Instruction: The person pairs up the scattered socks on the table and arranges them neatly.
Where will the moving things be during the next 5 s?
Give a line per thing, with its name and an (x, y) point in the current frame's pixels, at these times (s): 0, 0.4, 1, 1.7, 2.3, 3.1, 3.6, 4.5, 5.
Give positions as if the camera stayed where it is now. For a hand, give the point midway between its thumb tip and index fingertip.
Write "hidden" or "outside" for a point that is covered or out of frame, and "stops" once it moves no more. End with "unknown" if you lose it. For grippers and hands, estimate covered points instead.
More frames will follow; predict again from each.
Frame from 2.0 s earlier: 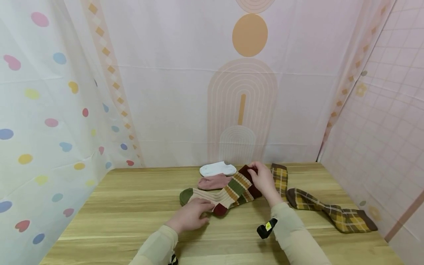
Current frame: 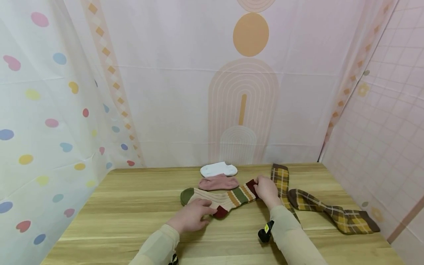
yellow brown plaid sock: (282, 183) (282, 183) (282, 183) (282, 183) (282, 183) (282, 183) (282, 183) (282, 183) (276, 199)
left hand: (202, 214) (203, 213) (204, 212) (205, 204) (206, 204) (211, 210) (215, 214) (234, 219) (241, 218)
right hand: (246, 184) (245, 182) (243, 177) (250, 181) (262, 187) (280, 208) (284, 217) (282, 219) (273, 217)

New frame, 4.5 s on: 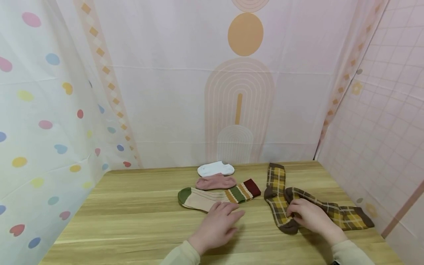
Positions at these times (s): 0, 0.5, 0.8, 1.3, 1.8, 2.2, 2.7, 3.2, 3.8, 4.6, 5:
yellow brown plaid sock: (276, 198) (273, 197) (270, 194) (268, 195) (267, 197) (264, 203) stops
left hand: (231, 218) (239, 216) (241, 215) (236, 216) (234, 217) (237, 224) (241, 233) (241, 238) (242, 242) (242, 239) (242, 237)
right hand: (279, 217) (270, 215) (260, 214) (246, 214) (244, 217) (253, 203) (267, 184) (276, 180) (280, 183) (282, 186) (281, 187)

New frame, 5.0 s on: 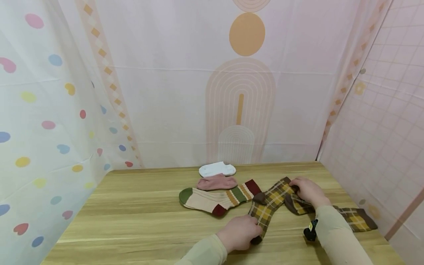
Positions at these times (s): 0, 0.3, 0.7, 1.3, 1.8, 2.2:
yellow brown plaid sock: (268, 203) (268, 203) (268, 203) (269, 203) (269, 202) (264, 194)
left hand: (243, 238) (243, 237) (243, 237) (242, 234) (240, 216) (228, 195)
right hand: (283, 188) (282, 189) (283, 189) (284, 188) (283, 183) (283, 175)

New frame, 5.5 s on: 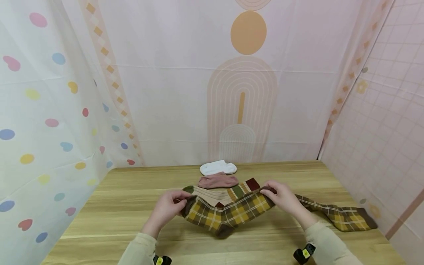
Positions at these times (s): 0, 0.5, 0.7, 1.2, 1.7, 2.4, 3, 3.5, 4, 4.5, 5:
yellow brown plaid sock: (226, 218) (224, 225) stops
left hand: (180, 198) (179, 205) (179, 207) (179, 210) (178, 209) (177, 209) (175, 205) (174, 204) (176, 203) (181, 200) (187, 199)
right hand: (251, 191) (249, 195) (248, 198) (246, 199) (246, 198) (246, 199) (247, 199) (250, 197) (259, 193) (265, 191) (269, 193)

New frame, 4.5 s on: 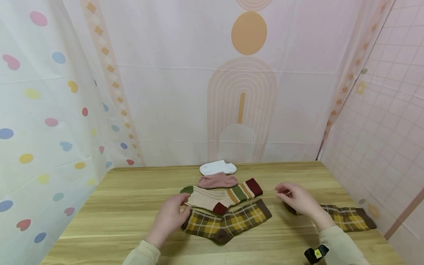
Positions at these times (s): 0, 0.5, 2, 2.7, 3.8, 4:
yellow brown plaid sock: (331, 211) (331, 211) (339, 212) (308, 202) (275, 203) (270, 208)
left hand: (181, 200) (187, 199) (212, 209) (220, 209) (222, 198) (222, 197)
right hand: (265, 191) (269, 193) (287, 198) (283, 191) (254, 187) (246, 193)

